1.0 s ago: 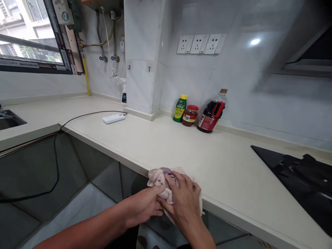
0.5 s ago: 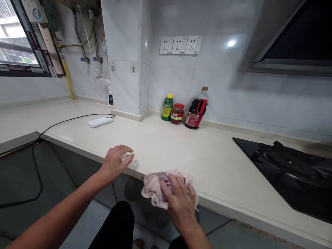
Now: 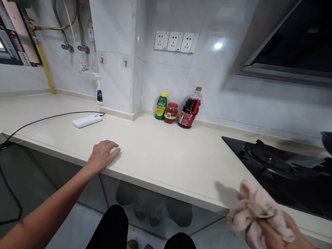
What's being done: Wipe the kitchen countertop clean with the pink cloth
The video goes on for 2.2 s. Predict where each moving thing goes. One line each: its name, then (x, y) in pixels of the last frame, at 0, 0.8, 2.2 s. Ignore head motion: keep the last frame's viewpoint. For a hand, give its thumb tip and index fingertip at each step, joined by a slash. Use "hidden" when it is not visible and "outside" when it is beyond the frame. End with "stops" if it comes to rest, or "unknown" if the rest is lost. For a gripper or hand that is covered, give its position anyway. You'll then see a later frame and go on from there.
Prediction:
pink cloth: (258, 216) (247, 191) (211, 146)
right hand: (263, 216)/(265, 206) (237, 177)/(234, 170) (192, 143)/(196, 139)

